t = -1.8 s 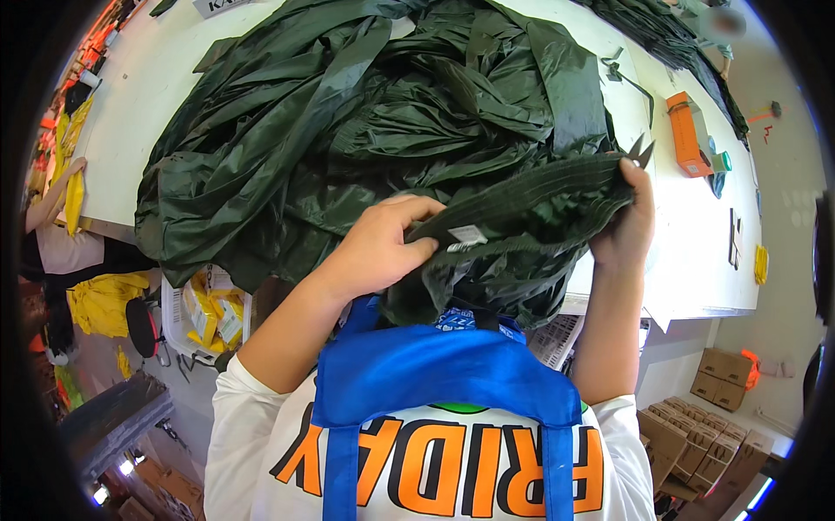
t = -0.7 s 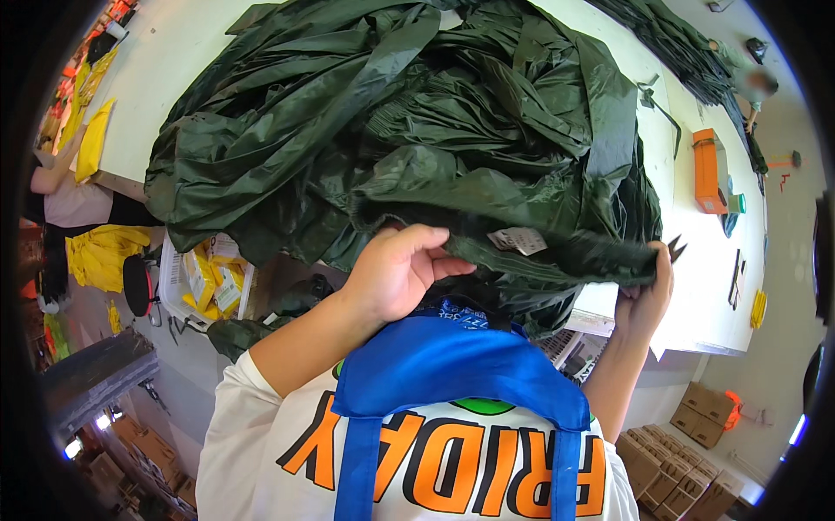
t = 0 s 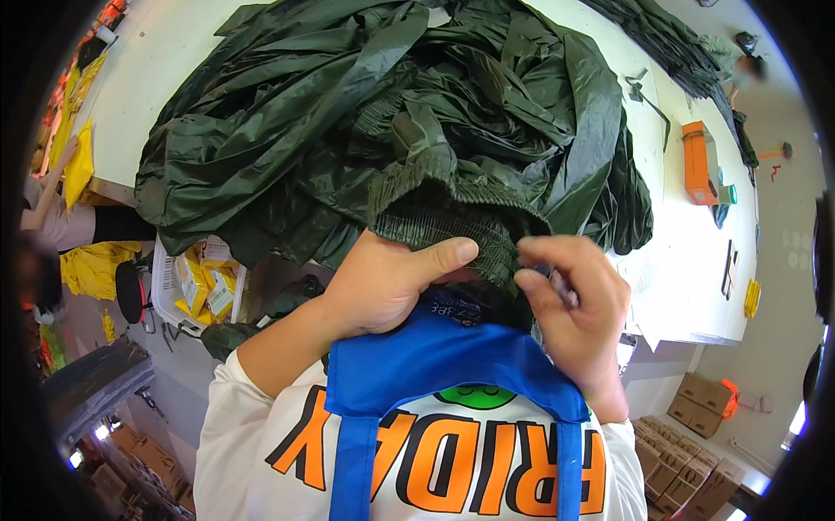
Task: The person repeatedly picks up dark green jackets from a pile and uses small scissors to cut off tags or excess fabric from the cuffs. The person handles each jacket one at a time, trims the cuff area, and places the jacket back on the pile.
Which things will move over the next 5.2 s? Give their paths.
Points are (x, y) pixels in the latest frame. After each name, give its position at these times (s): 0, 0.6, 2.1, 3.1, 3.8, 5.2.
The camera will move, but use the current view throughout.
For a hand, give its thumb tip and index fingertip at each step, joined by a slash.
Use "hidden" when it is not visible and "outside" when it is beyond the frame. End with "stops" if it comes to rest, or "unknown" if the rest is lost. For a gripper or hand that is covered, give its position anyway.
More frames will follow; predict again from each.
small thread scissors: (561, 284) (565, 280) (526, 276) (554, 286) (518, 287) (629, 249)
dark green elastic-banded garment: (457, 208) (452, 212) (460, 213) (460, 216) (460, 218) (529, 229)
left hand: (470, 243)/(480, 212) (464, 239)/(476, 209) (474, 248)/(481, 221) (469, 246)/(482, 218) (474, 252)/(484, 233) (467, 246)/(494, 135)
right hand: (517, 292)/(529, 261) (554, 296)/(560, 243) (516, 297)/(548, 275) (528, 304)/(561, 278) (516, 307)/(545, 284) (610, 280)/(617, 255)

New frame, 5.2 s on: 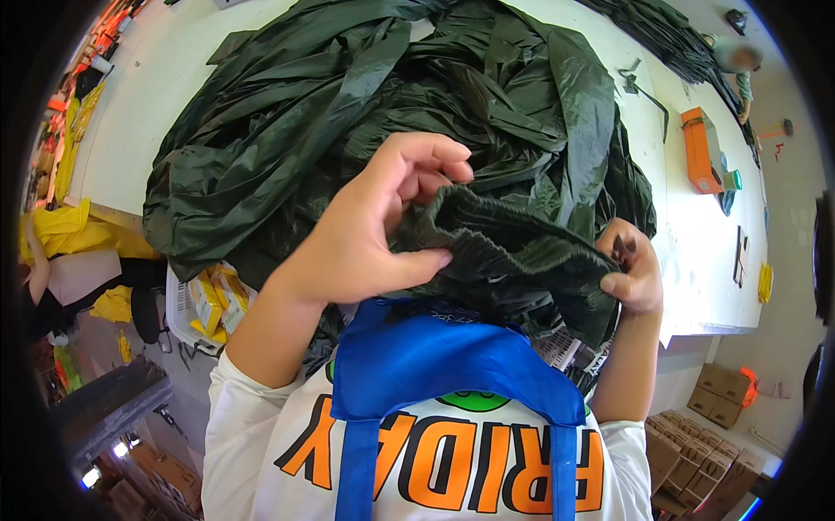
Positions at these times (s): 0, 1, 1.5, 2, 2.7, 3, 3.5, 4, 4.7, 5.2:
small thread scissors: (621, 251) (577, 283) (610, 281) (580, 242) (525, 224) (489, 241) (565, 260) (639, 263) (533, 273) (545, 258)
dark green elastic-banded garment: (515, 241) (461, 240) (517, 194) (335, 89) stops
dark green elastic-banded garment: hidden hidden hidden (513, 157) (489, 189) (480, 176) (494, 187) (521, 206) (511, 178) (515, 183)
left hand: (443, 268)/(460, 157) (352, 216)/(320, 209) (474, 258)/(482, 198) (205, 139)/(176, 140) (433, 264)/(445, 212) (421, 251)/(429, 200) (425, 248)/(424, 185) (452, 207)/(488, 205) (471, 241)/(458, 231) (480, 251)/(459, 235)
right hand: (602, 286)/(609, 258) (562, 294)/(563, 295) (610, 304)/(562, 303) (580, 242)/(554, 240) (491, 242)/(514, 205) (461, 268)/(498, 208) (552, 281)/(551, 245) (622, 271)/(620, 260) (518, 288)/(533, 253) (512, 284)/(537, 248)

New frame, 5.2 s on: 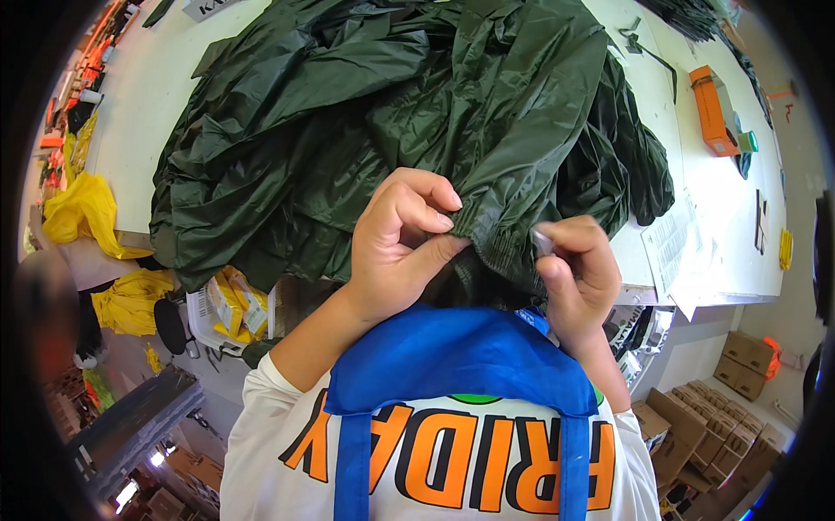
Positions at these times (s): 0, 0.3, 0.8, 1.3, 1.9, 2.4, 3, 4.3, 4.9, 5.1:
small thread scissors: (544, 245) (609, 190) (628, 128) (655, 117) (663, 124) (682, 189) (543, 235) (544, 235) (535, 224) (545, 222)
dark green elastic-banded garment: (502, 163) (522, 174) (527, 169) (531, 164) (521, 160) (502, 157) (500, 156) (504, 151) stops
left hand: (470, 242)/(443, 228) (463, 217)/(477, 178) (473, 220)/(469, 152) (436, 195)/(442, 153) (444, 202)/(432, 181) (455, 213)/(447, 188) (457, 222)/(451, 199) (467, 221)/(462, 193) (470, 228)/(466, 203) (470, 225)/(468, 203)
right hand: (509, 275)/(534, 234) (586, 213)/(582, 185) (621, 133)/(597, 128) (645, 124)/(632, 118) (653, 130)/(641, 124) (674, 210)/(666, 184) (535, 256)/(549, 218) (532, 251)/(547, 217) (531, 243)/(546, 208) (535, 241)/(551, 209)

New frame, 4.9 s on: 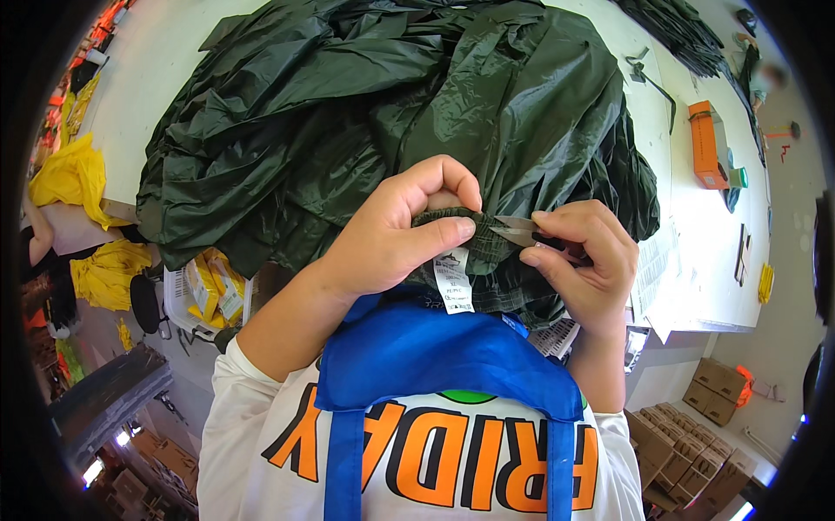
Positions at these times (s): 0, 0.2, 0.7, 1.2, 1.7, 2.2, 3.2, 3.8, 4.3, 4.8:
small thread scissors: (532, 236) (542, 234) (526, 250) (537, 253) (539, 263) (537, 269) (511, 290) (615, 236) (528, 299) (547, 305)
dark green elastic-banded garment: (515, 163) (512, 163) (512, 167) (518, 173) (526, 179) (530, 179) (531, 168) (547, 170) (554, 162) (526, 164)
left hand: (473, 233)/(471, 208) (473, 230)/(472, 209) (477, 230)/(476, 206) (480, 232)/(474, 212) (478, 228)/(472, 203) (480, 221)/(471, 199) (484, 225)/(474, 202) (479, 224)/(470, 199) (488, 206)/(478, 191) (454, 264)/(468, 267)
right hand: (526, 253)/(544, 222) (530, 251)/(550, 223) (522, 269)/(540, 240) (528, 267)/(546, 239) (528, 281)/(547, 249) (527, 284)/(546, 252) (519, 273)/(512, 257) (575, 214)/(576, 219) (527, 265)/(536, 253) (542, 291)/(539, 280)

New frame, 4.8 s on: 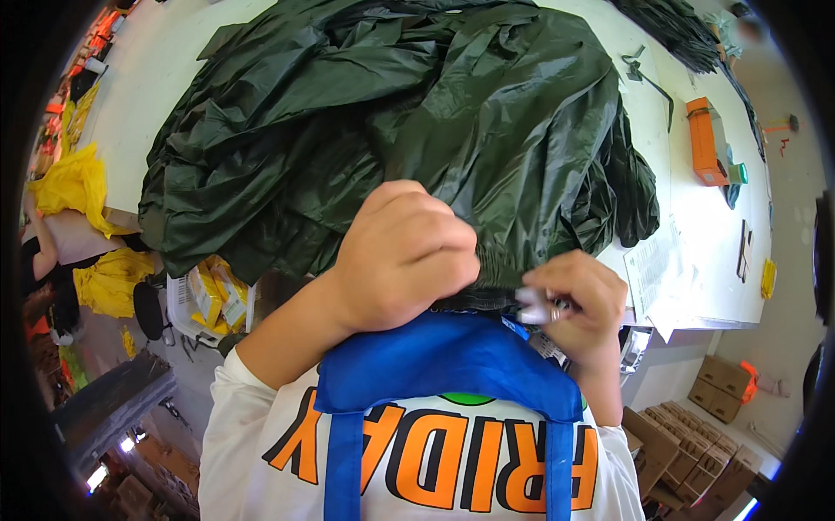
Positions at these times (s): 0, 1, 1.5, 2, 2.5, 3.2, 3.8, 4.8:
small thread scissors: (543, 307) (620, 338) (669, 280) (508, 280) (623, 209) (560, 282) (678, 265) (575, 256)
dark green elastic-banded garment: (509, 169) (499, 210) (367, 101) (348, 82) stops
dark green elastic-banded garment: hidden hidden (539, 254) (500, 240) (542, 259) (504, 235) (557, 257) (523, 223)
left hand: (448, 268)/(461, 271) (399, 310)/(395, 305) (178, 60)/(201, 44) (451, 243)/(456, 194) (519, 314)/(543, 246) (463, 237)/(482, 218) (540, 235)/(531, 207) (536, 233)/(516, 215)
right hand: (537, 293)/(534, 283) (600, 340)/(610, 333) (649, 274)/(628, 255) (520, 287)/(515, 277) (606, 207)/(600, 194) (551, 289)/(561, 266) (667, 274)/(656, 255) (564, 273)/(588, 242)

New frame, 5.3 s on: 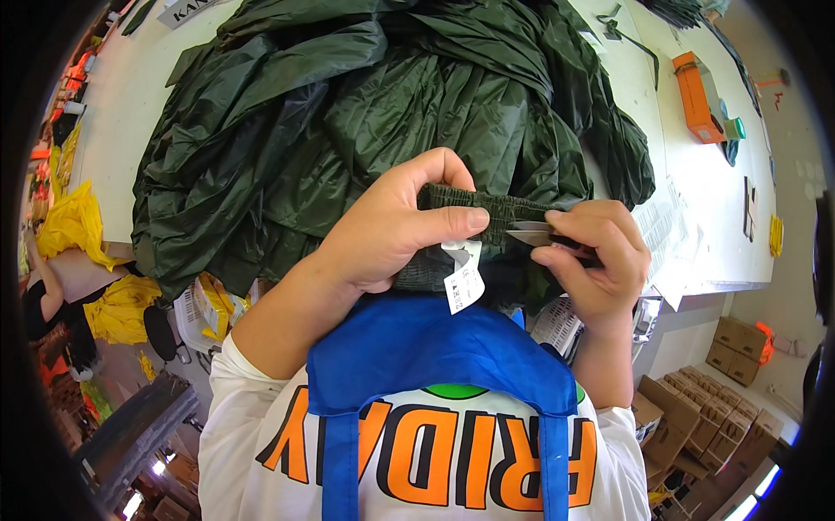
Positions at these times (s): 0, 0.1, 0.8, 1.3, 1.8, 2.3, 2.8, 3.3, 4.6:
small thread scissors: (548, 236) (554, 231) (558, 237) (548, 245) (590, 224) (603, 201) (623, 186) (527, 235) (569, 217)
dark green elastic-banded garment: (483, 202) (483, 202) (488, 210) (491, 210) (503, 222) (482, 214) (488, 211) (478, 197) (477, 184)
left hand: (488, 216)/(464, 201) (486, 220)/(464, 202) (488, 227)/(466, 208) (490, 230)/(467, 210) (477, 218)/(453, 198) (396, 83)/(385, 65) (494, 251)/(509, 185) (476, 272)/(520, 217) (408, 32)/(495, 77)
right hand: (534, 253)/(557, 220) (540, 249)/(563, 215) (541, 253)/(563, 220) (531, 261)/(551, 231) (573, 244)/(596, 207) (586, 210)/(583, 211) (618, 190)/(593, 160) (535, 246)/(552, 218) (536, 226)/(546, 180)

